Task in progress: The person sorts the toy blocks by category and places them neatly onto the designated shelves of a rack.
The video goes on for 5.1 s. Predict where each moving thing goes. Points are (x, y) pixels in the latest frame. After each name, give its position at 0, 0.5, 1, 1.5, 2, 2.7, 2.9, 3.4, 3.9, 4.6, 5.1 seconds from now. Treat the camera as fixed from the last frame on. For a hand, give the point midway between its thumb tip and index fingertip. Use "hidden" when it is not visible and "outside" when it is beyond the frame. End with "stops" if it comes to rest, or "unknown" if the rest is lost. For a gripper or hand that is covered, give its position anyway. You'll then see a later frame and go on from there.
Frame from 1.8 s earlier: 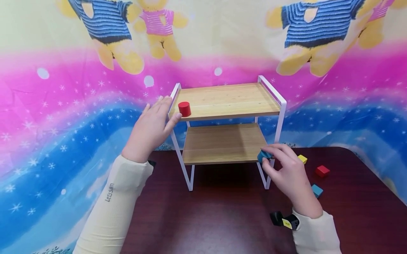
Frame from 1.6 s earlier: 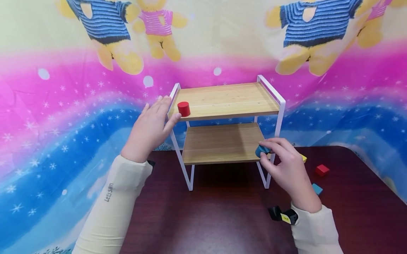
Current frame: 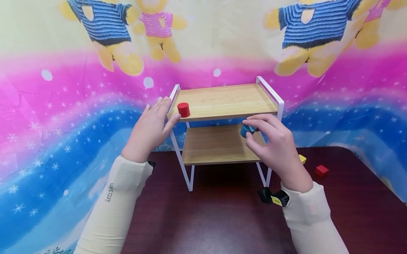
blue cylinder block: (247, 131) (242, 123) (236, 114) (229, 110) (223, 107) (215, 107) stops
right hand: (247, 129) (242, 121) (236, 113) (228, 109) (221, 106) (211, 104) (210, 105) (208, 105) (210, 105) (220, 105) (230, 115)

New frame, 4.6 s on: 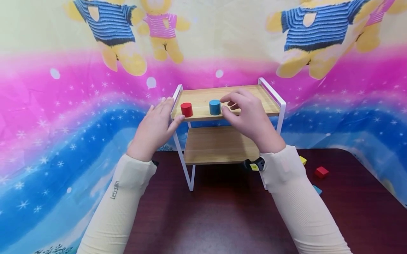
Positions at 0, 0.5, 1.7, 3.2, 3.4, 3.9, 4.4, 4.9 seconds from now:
right hand: (223, 105) (233, 115) (246, 144) (279, 145) (282, 143) (284, 143) (282, 146) (278, 148)

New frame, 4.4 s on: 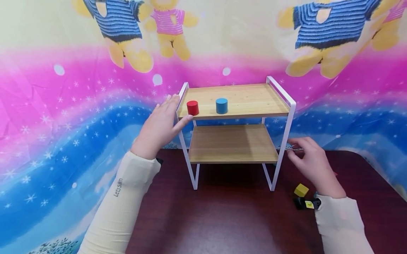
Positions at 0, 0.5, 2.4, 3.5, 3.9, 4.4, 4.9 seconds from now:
right hand: (290, 147) (286, 149) (275, 155) unknown

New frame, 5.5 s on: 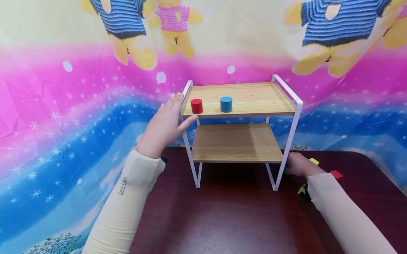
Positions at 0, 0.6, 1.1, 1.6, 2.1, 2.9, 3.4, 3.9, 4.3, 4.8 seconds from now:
teal cylinder block: (288, 164) (289, 166) (290, 165) (290, 164) (291, 163) (295, 161) (296, 161) stops
right hand: (284, 166) (287, 171) (287, 170) (285, 166) (285, 164) (290, 164) (292, 163) (294, 162) stops

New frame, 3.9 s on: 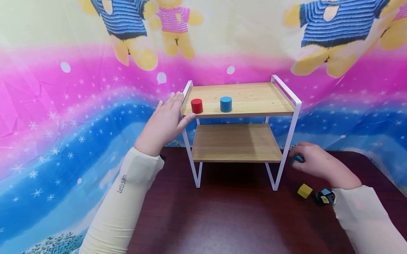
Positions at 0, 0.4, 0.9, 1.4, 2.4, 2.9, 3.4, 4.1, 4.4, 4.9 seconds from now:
teal cylinder block: (297, 160) (297, 160) (298, 159) (298, 158) (295, 151) (292, 144) (287, 135) (284, 126) (284, 123) (279, 117)
right hand: (293, 162) (293, 162) (295, 160) (295, 160) (293, 154) (291, 147) (287, 136) (285, 127) (284, 123) (279, 115)

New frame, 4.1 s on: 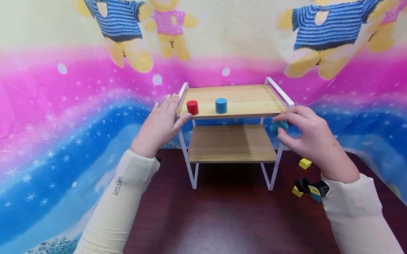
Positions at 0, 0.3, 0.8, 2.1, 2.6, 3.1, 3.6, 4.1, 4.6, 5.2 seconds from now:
teal cylinder block: (279, 127) (278, 124) (273, 118) (264, 106) (260, 105) stops
right hand: (279, 128) (278, 124) (273, 116) (262, 103) (258, 102) (258, 102) (259, 102) (263, 107) (269, 117) (279, 133)

